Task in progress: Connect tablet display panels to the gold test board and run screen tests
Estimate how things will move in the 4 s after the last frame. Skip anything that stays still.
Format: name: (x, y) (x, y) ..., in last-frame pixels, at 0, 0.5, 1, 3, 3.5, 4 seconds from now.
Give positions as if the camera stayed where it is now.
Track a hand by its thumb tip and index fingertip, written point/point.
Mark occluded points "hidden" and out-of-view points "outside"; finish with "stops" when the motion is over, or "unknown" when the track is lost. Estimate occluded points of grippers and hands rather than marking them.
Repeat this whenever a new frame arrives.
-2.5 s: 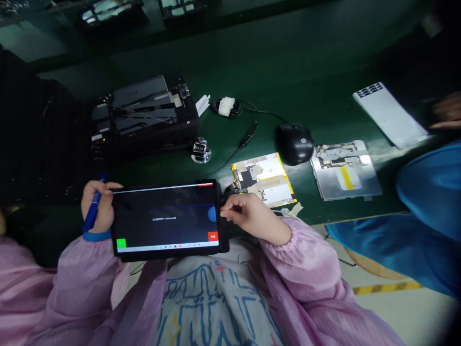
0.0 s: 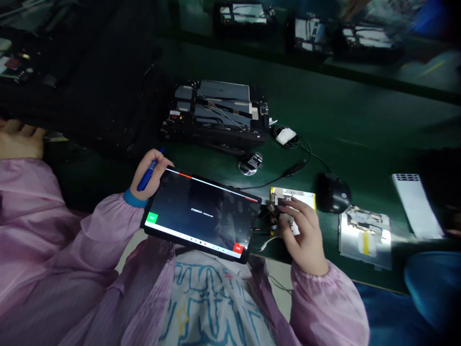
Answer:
black tablet display panel: (202, 213) (203, 217) (199, 221) hidden (202, 200) (202, 198)
right hand: (282, 220)/(277, 208) (219, 272)/(216, 255) (163, 263)/(170, 226) (253, 232)/(275, 205) (283, 219)/(288, 193) (270, 215)/(283, 189)

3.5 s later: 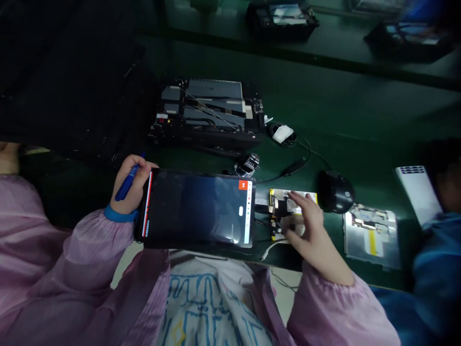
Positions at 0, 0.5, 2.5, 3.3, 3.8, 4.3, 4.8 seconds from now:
black tablet display panel: (197, 210) (196, 208) (195, 207) (196, 208) (196, 209) (195, 213) (206, 216)
blue marker pen: (128, 181) (130, 179) (127, 178) (128, 179) (128, 180) (112, 201) (98, 278)
right hand: (284, 225)/(289, 196) (271, 220)/(283, 192) (281, 212)/(272, 205) (280, 213)/(279, 211) (279, 215)/(272, 212) (287, 220)/(283, 203) (273, 223)/(253, 210)

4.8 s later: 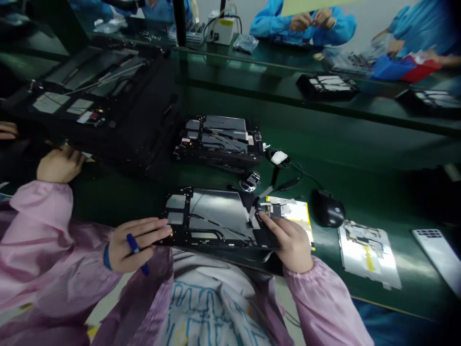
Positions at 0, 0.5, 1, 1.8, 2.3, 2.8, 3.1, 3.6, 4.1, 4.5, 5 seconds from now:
black tablet display panel: (218, 218) (214, 218) (216, 211) (216, 211) (216, 211) (216, 211) (216, 211) (216, 211) (216, 211) (209, 216) (278, 146)
blue marker pen: (137, 252) (144, 249) (200, 224) (227, 236) (221, 233) (225, 243) (222, 239) (225, 244) (218, 233) (138, 214) (141, 197)
small blue pen cap: hidden hidden (239, 232) (254, 217) (261, 211) (265, 214) (260, 221) (262, 223) (246, 232) (166, 199) (174, 185)
left hand: (154, 242)/(161, 242) (158, 256)/(180, 229) (219, 225)/(232, 237) (242, 239)/(244, 241) (239, 238)/(238, 237) (241, 243)/(241, 245) (241, 241)/(241, 242) (241, 245)/(241, 245) (244, 236)/(240, 237) (156, 201)/(155, 203) (151, 188)/(159, 190)
right hand: (275, 227)/(258, 214) (236, 223)/(234, 204) (244, 234)/(237, 238) (255, 187)/(253, 190) (258, 215)/(254, 215) (265, 218)/(259, 218) (258, 225)/(254, 223) (259, 226)/(255, 223) (248, 234)/(243, 231) (240, 230)/(252, 206) (329, 161)/(326, 149)

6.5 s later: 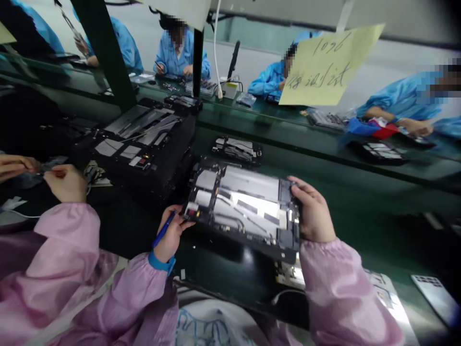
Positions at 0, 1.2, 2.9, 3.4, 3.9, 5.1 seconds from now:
black tablet display panel: (243, 204) (209, 263) (253, 283) (270, 284) (230, 258) (248, 242)
blue marker pen: (164, 229) (154, 243) (178, 290) outside (166, 235) (284, 246)
left hand: (178, 213)/(181, 210) (176, 236)/(167, 237) (195, 289)/(222, 261) (212, 314)/(213, 302) (187, 229)/(180, 223) (286, 245)/(287, 245)
right hand: (291, 188)/(291, 179) (229, 263)/(233, 259) (297, 294)/(263, 287) (332, 241)/(287, 239) (275, 275)/(264, 251) (297, 260)/(292, 256)

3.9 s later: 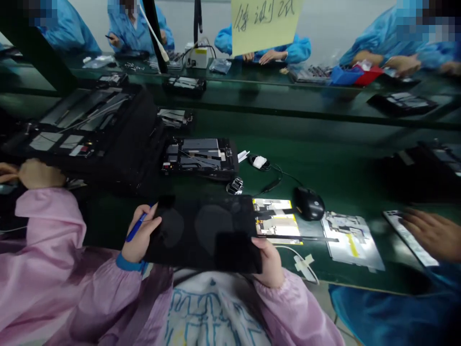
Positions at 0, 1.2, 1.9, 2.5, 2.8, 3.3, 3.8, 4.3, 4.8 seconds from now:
black tablet display panel: (203, 233) (220, 214) stops
blue marker pen: (138, 225) (257, 212) (260, 217) (260, 219) (265, 226) (268, 236) (260, 227) stops
left hand: (158, 215)/(153, 211) (260, 210)/(260, 210) (258, 212)/(261, 213) (260, 214)/(261, 214) (272, 221)/(266, 221) (272, 235)/(270, 232) (261, 223)/(261, 224) (262, 220)/(260, 222) (263, 219)/(261, 222)
right hand: (247, 239)/(237, 220) (271, 222)/(268, 219) (268, 224)/(266, 218) (267, 225)/(260, 214) (290, 232)/(281, 220) (277, 231)/(273, 233) (274, 230)/(270, 222) stops

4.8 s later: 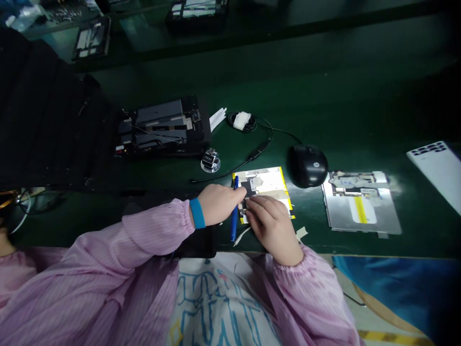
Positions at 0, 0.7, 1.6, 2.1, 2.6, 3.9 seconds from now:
black tablet display panel: (167, 211) (167, 211) (161, 225) (148, 228) (150, 232) (131, 245)
blue marker pen: (235, 210) (236, 208) (113, 213) (89, 213) (96, 214) (95, 220)
left hand: (237, 200)/(236, 202) (235, 199)/(237, 201) (127, 208)/(116, 210) (108, 199)/(105, 203) (118, 200)/(109, 207) (106, 200)/(111, 211)
right hand: (248, 213)/(243, 201) (244, 213)/(240, 201) (257, 200)/(260, 186) (242, 193)/(252, 176) (241, 198)/(250, 177) (135, 233)/(130, 203)

